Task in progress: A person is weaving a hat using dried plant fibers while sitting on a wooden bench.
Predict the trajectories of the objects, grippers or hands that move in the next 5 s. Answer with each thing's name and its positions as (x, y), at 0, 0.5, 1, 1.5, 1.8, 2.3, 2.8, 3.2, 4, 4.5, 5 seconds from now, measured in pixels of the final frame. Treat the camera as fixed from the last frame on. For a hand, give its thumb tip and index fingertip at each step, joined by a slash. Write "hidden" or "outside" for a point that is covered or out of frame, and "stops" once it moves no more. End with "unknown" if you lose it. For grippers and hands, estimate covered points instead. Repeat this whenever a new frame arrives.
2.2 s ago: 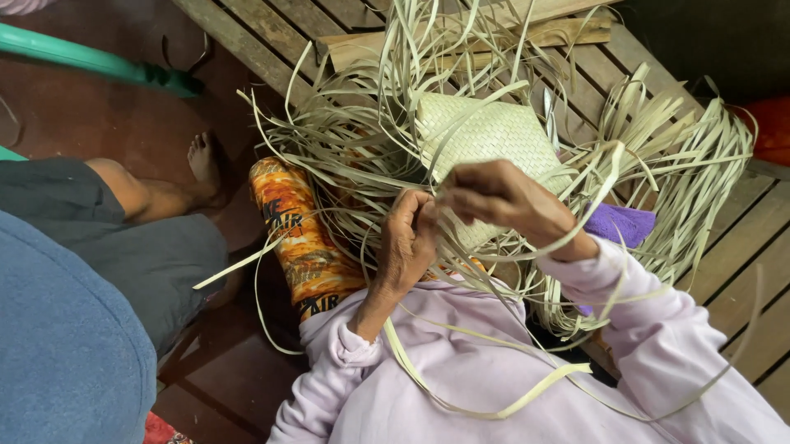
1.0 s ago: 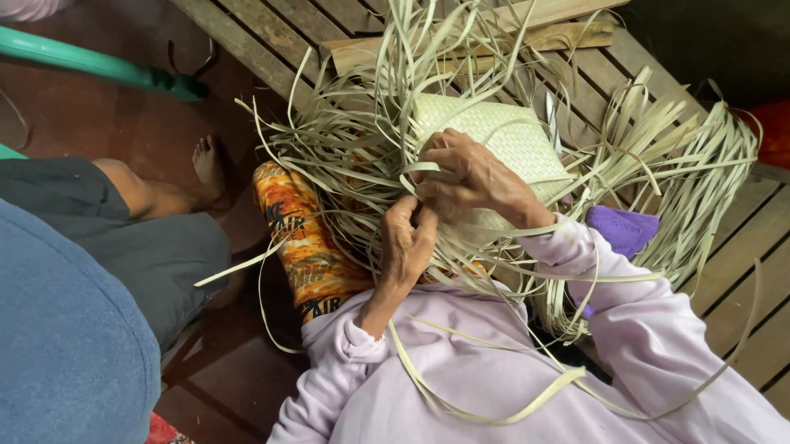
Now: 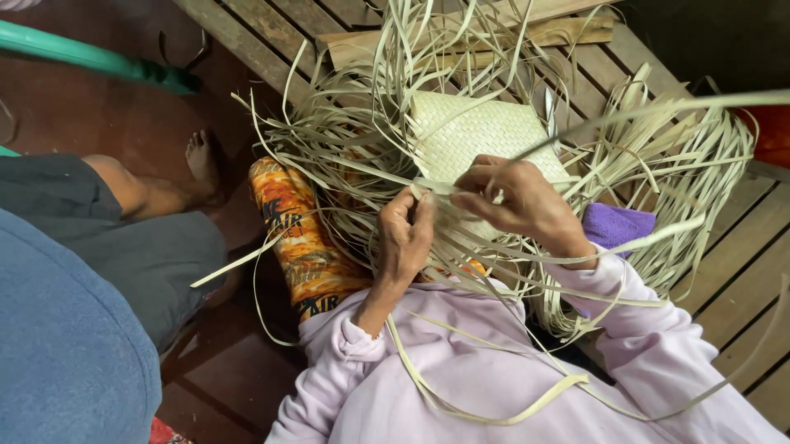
left hand: (429, 199)/(434, 215) (436, 199)/(440, 208) (435, 193)/(440, 213) (428, 190)/(419, 217) (427, 192)/(425, 220) (435, 193)/(441, 209) (421, 183)/(420, 218) (424, 184)/(413, 213) (442, 194)/(451, 205) (421, 181)/(439, 206) (425, 193)/(395, 221)
right hand: (459, 202)/(464, 209) (447, 191)/(459, 201) (414, 171)/(430, 186) (771, 35)/(762, 49) (488, 150)/(470, 145) (433, 181)/(428, 195) (473, 198)/(481, 207) (600, 169)/(600, 170) (444, 195)/(437, 191) (420, 316)/(409, 311) outside

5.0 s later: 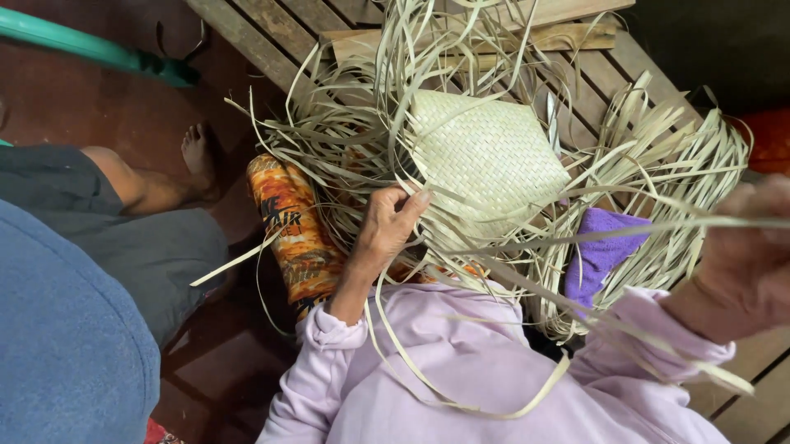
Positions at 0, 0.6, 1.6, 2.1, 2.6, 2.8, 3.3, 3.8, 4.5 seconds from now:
left hand: (429, 192)/(398, 220) (423, 206)/(421, 215) (423, 201)/(424, 214) (424, 190)/(435, 192) (432, 188)/(437, 201) (438, 192)/(443, 207) (454, 212)/(455, 215) (432, 202)/(437, 204) (433, 198)/(437, 202)
right hand: outside (480, 228)/(483, 205) (552, 165)/(553, 166) (447, 203)/(446, 202) (453, 217)/(444, 213) (462, 220)/(470, 216) (457, 200)/(458, 222) (439, 183)/(430, 168) (479, 210)/(480, 228)

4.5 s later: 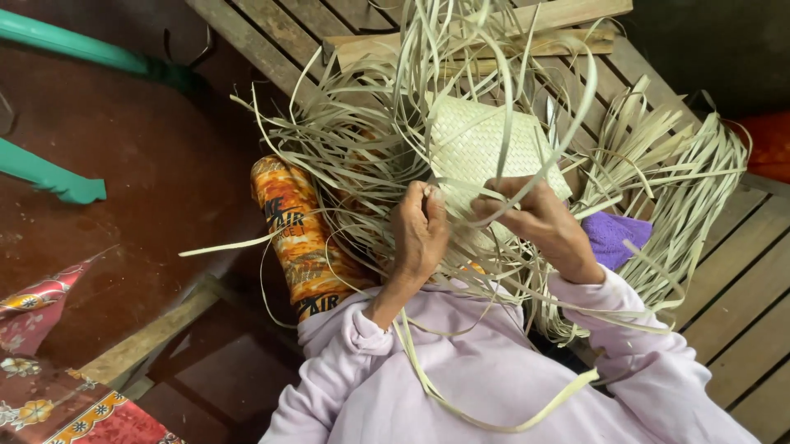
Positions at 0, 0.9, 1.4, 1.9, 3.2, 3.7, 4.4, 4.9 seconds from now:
left hand: (435, 198)/(439, 202) (433, 202)/(432, 218) (437, 190)/(438, 212) (449, 183)/(436, 203) (424, 226)/(418, 214) (390, 284)/(368, 287) (432, 202)/(428, 206) (458, 156)/(441, 192)
right hand: (481, 208)/(482, 226) (430, 178)/(437, 178) (457, 193)/(464, 189) (454, 229)/(449, 195) (435, 238)/(446, 184) (467, 212)/(466, 213) (468, 233)/(468, 225) (448, 283)/(477, 247)

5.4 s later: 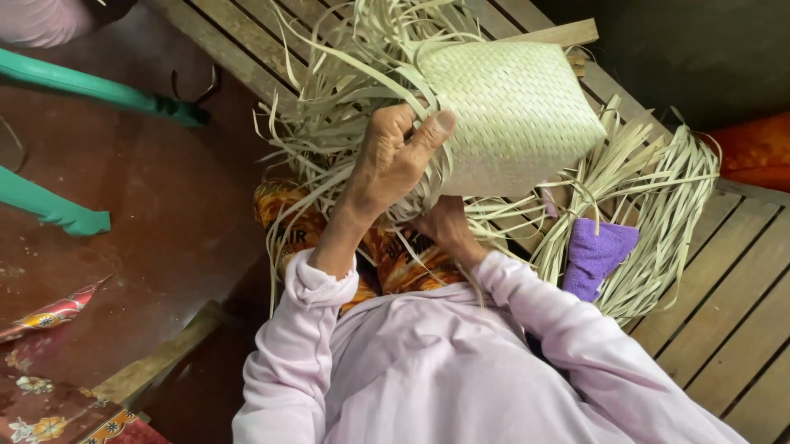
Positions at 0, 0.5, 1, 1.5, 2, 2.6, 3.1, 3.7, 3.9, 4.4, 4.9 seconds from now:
partly woven straw hat: (506, 116) (558, 36) (495, 157) (500, 157) (504, 152) (482, 161) (483, 163) (486, 159) (484, 156) stops
left hand: (443, 119)/(442, 128) (443, 131)/(380, 184) (432, 212)/(427, 215) (447, 180)/(432, 213) (452, 161)/(451, 174) (431, 179)/(420, 190) (443, 184)/(436, 178) (441, 186)/(425, 186) (430, 189)/(416, 190) (430, 183)/(422, 190) (416, 180)/(414, 190)
right hand: (404, 210)/(417, 180) (465, 185)/(482, 156) (543, 172)/(556, 144) (556, 127)/(559, 111) (557, 153)/(568, 138) (533, 164)/(547, 144) (531, 170)/(543, 151) (447, 185)/(433, 175) (444, 186)/(427, 177) (444, 192)/(438, 179) (442, 190)/(441, 180)

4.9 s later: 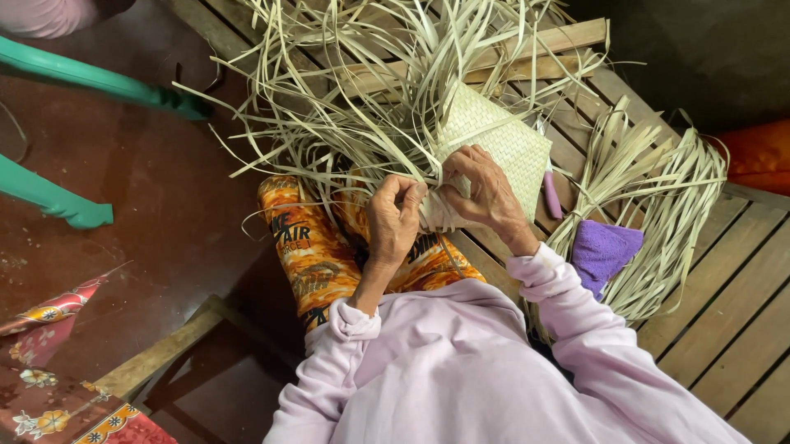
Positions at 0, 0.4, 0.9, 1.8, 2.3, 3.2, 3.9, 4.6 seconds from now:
left hand: (421, 181)/(419, 191) (415, 174)/(417, 187) (407, 160)/(412, 176) (269, 136)/(265, 145) (140, 194)/(155, 199) (429, 189)/(433, 189) (425, 196)/(414, 204) (418, 203)/(415, 211)
right hand: (447, 191)/(446, 181) (441, 191)/(444, 183) (442, 191)/(446, 183) (437, 198)/(439, 188) (442, 187)/(451, 186) (430, 286)/(433, 275) (376, 303)/(360, 284) (420, 195)/(418, 193)

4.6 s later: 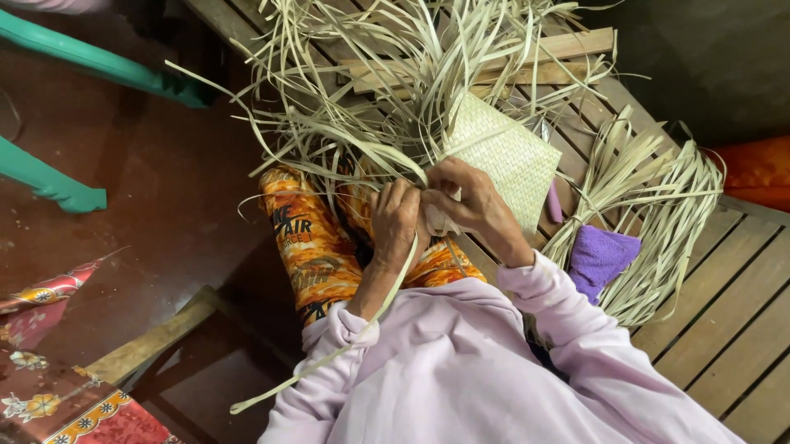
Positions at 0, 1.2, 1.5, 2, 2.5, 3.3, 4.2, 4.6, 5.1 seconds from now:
left hand: (425, 199)/(421, 207) (425, 196)/(417, 199) (433, 196)/(431, 205) (433, 201)/(436, 204) (445, 205)/(442, 209) (432, 195)/(436, 197) (438, 198)/(442, 205) (439, 198)/(443, 204) (451, 203)/(446, 205)
right hand: (427, 191)/(425, 189) (436, 217)/(434, 218) (438, 219)/(434, 220) (447, 229)/(453, 229) (441, 184)/(436, 196) (435, 178)/(444, 182) (469, 219)/(465, 217) (442, 217)/(446, 227) (450, 191)/(453, 205)

